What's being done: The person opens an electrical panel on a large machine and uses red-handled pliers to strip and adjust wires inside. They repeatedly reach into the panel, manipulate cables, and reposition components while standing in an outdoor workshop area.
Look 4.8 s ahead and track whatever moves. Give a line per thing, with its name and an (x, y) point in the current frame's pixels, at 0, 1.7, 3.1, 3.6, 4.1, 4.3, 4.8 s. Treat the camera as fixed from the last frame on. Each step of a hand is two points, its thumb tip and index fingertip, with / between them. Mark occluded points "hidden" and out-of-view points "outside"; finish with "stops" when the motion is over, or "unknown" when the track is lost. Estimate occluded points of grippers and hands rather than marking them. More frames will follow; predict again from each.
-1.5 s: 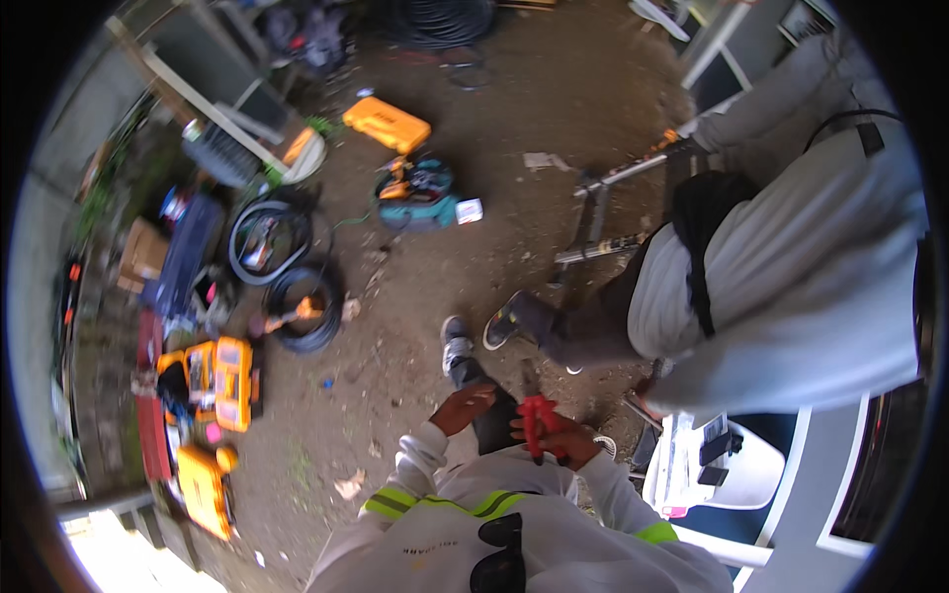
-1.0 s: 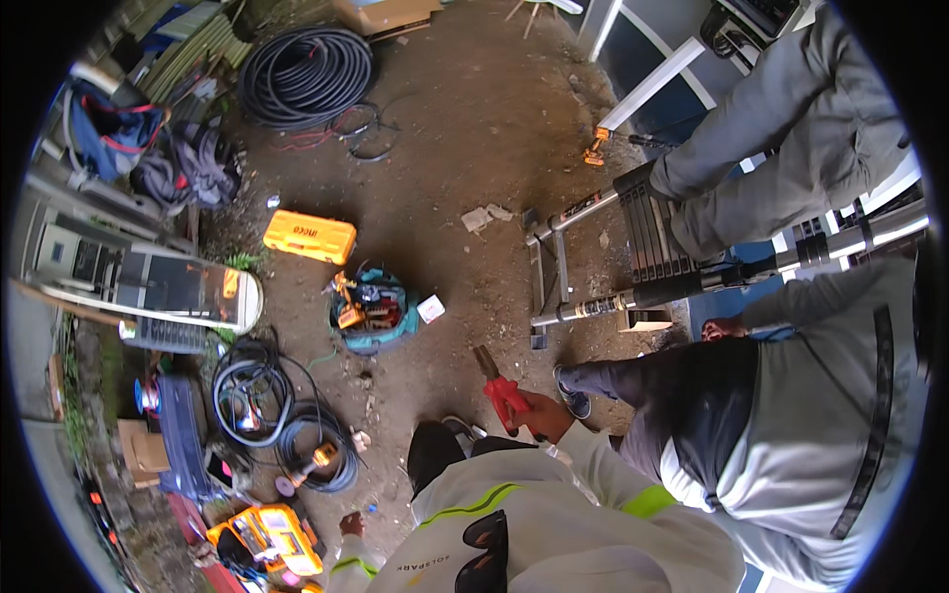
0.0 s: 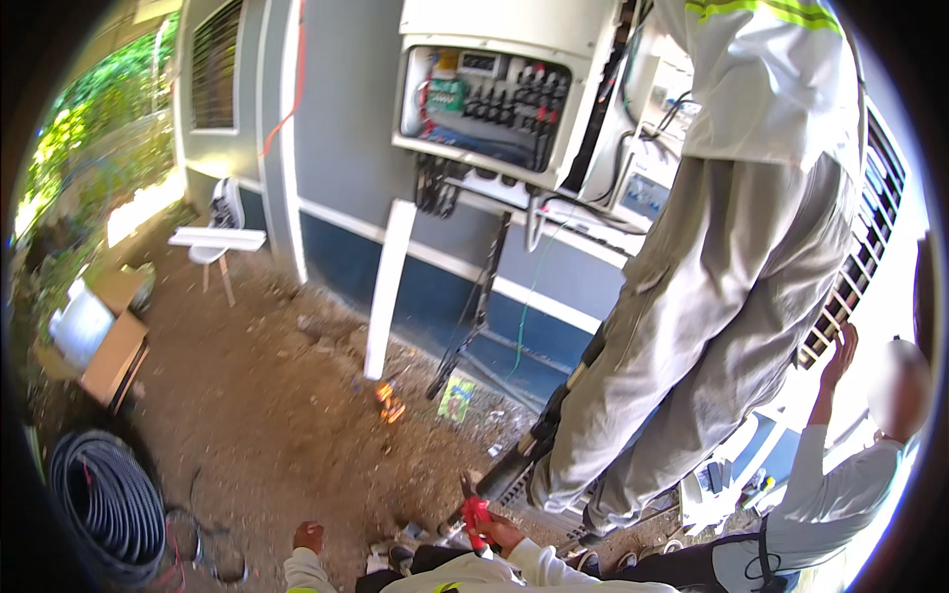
red-handled pliers: (474, 513) (486, 377) (601, 265) (654, 133) (667, 78) (673, 69) (679, 62)
right hand: (472, 529)/(465, 513) (461, 383)/(489, 374) (559, 287)/(588, 271) (640, 147)/(644, 148) (661, 92)/(664, 92) (661, 79)/(668, 79) (674, 68)/(682, 71)

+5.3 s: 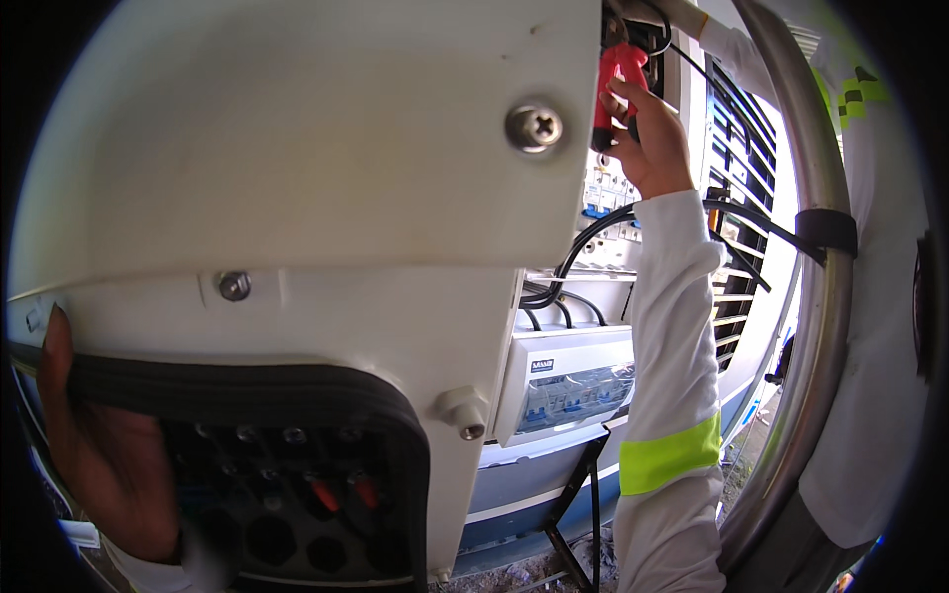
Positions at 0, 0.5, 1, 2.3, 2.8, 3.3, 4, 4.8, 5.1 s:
red-handled pliers: (620, 71) (612, 30) (599, 11) outside outside outside (596, 3) stops
left hand: (52, 355)/(82, 293) (47, 351)/(76, 300) (52, 385)/(75, 326) (81, 429)/(52, 372) (72, 415)/(54, 362) (63, 428)/(66, 349) (54, 396)/(67, 338) (61, 433)/(67, 360) (58, 426)/(63, 363)
right hand: (616, 82)/(612, 83) (600, 35)/(599, 43) (608, 8)/(608, 11) (590, 16)/(609, 6) (590, 19)/(598, 19) outside outside/(609, 3) stops

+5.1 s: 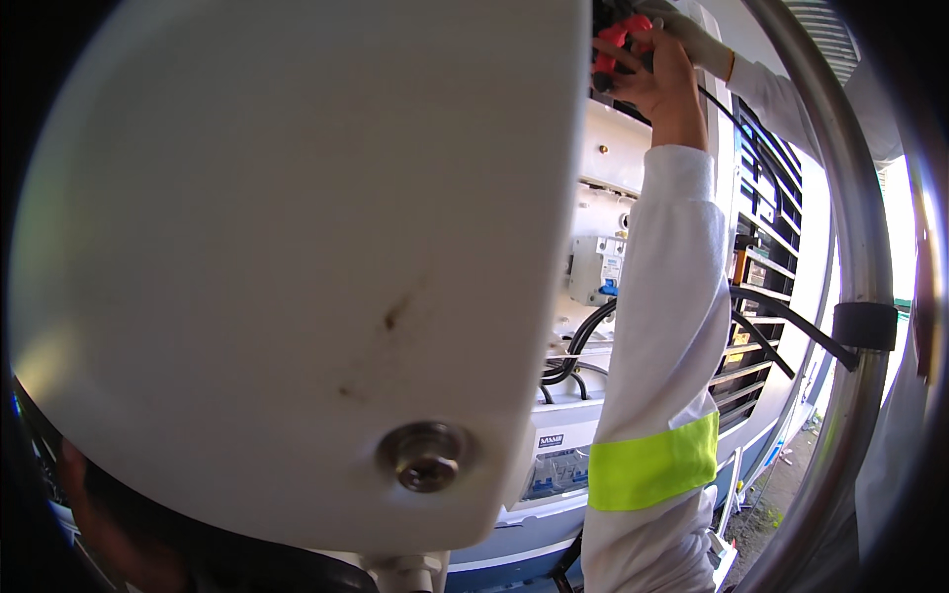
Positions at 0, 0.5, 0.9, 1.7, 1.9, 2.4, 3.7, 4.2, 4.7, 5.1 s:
red-handled pliers: (621, 37) (631, 37) (634, 35) (620, 49) (613, 57) (609, 38) (655, 17) (620, 43) (622, 37) (615, 42)
left hand: (70, 462)/(75, 408) (88, 475)/(73, 423) (69, 452)/(71, 408) (86, 441)/(81, 390) (73, 422)/(95, 379) (76, 424)/(100, 379) (118, 474)/(90, 430) (125, 469)/(84, 421) (114, 466)/(84, 422) (108, 467)/(89, 422)
right hand: (637, 34)/(630, 38) (620, 45)/(625, 43) (621, 51)/(621, 41) (606, 52)/(610, 57) (608, 54)/(608, 57) (602, 43)/(599, 47) (668, 3)/(660, 7) (628, 55)/(616, 50) (632, 43)/(617, 39) (618, 55)/(605, 40)

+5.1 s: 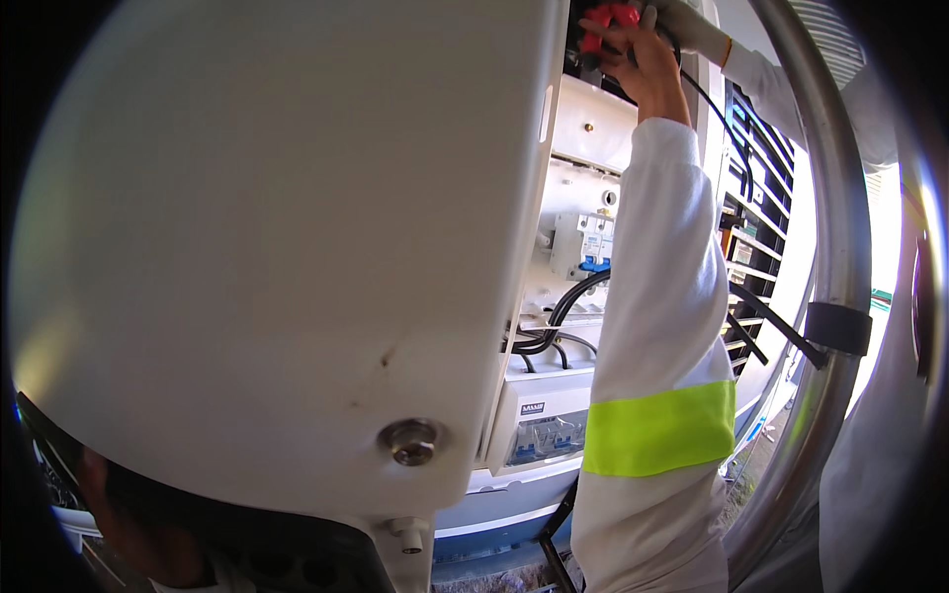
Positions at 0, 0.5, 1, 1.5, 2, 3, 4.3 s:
left hand: (116, 462)/(94, 420) (91, 454)/(99, 407) (86, 453)/(96, 406) (82, 452)/(91, 407) (83, 454)/(89, 409) (96, 470)/(85, 414) (128, 474)/(85, 429)

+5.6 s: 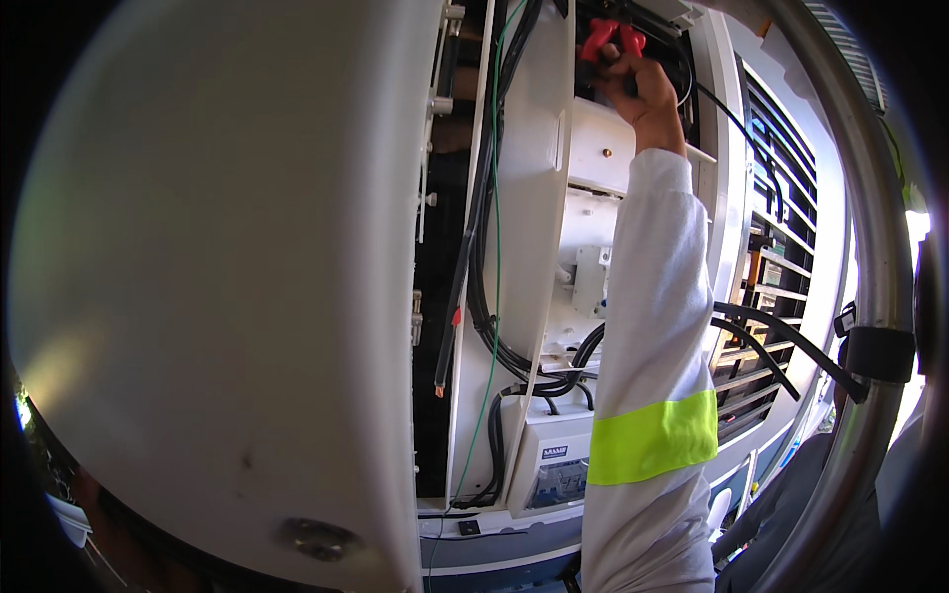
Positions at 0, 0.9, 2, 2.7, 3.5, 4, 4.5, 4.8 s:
red-handled pliers: (611, 36) (611, 37) (610, 36) (636, 41) (619, 38) (609, 36) stops
left hand: (103, 473)/(103, 430) (102, 477)/(91, 430) (101, 481)/(97, 432) (90, 460)/(109, 415) (79, 457)/(109, 412) (82, 459)/(107, 411) (84, 483)/(97, 429) (85, 481)/(104, 430)

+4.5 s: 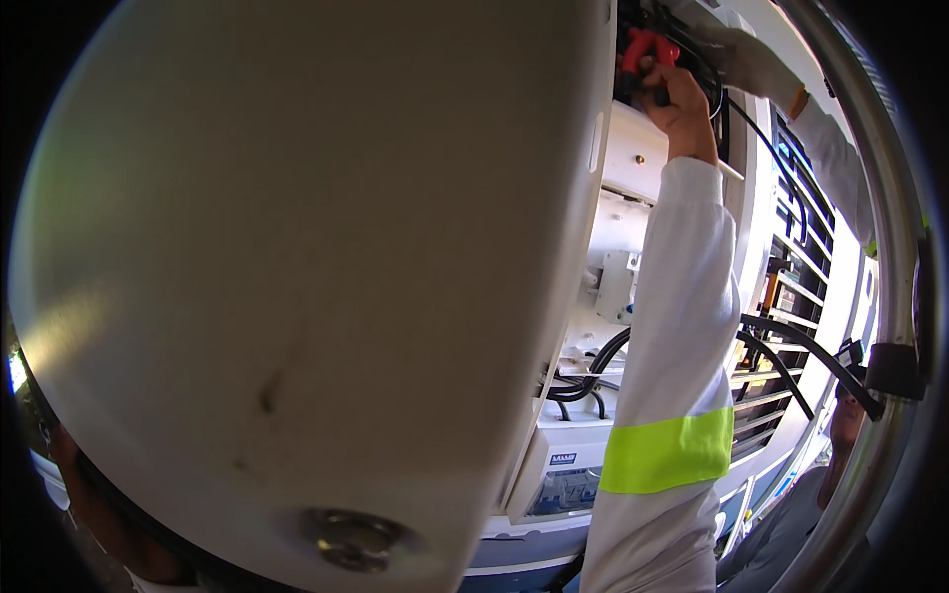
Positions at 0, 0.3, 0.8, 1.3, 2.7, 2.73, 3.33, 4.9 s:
red-handled pliers: (647, 47) (648, 48) (651, 48) (660, 52) (649, 70) (647, 71) (643, 76) (644, 35)
left hand: (67, 444)/(89, 389) (68, 441)/(95, 391) (74, 416)/(104, 375) (76, 415)/(100, 389) (60, 443)/(79, 376) (60, 458)/(80, 387) (63, 401)/(74, 343) (799, 37)/outside
right hand: (641, 73)/(640, 56) (644, 69)/(637, 52) (655, 69)/(644, 50) (660, 70)/(662, 68) (634, 63)/(642, 81) (633, 63)/(641, 81) (644, 43)/(642, 50) (621, 29)/(623, 38)

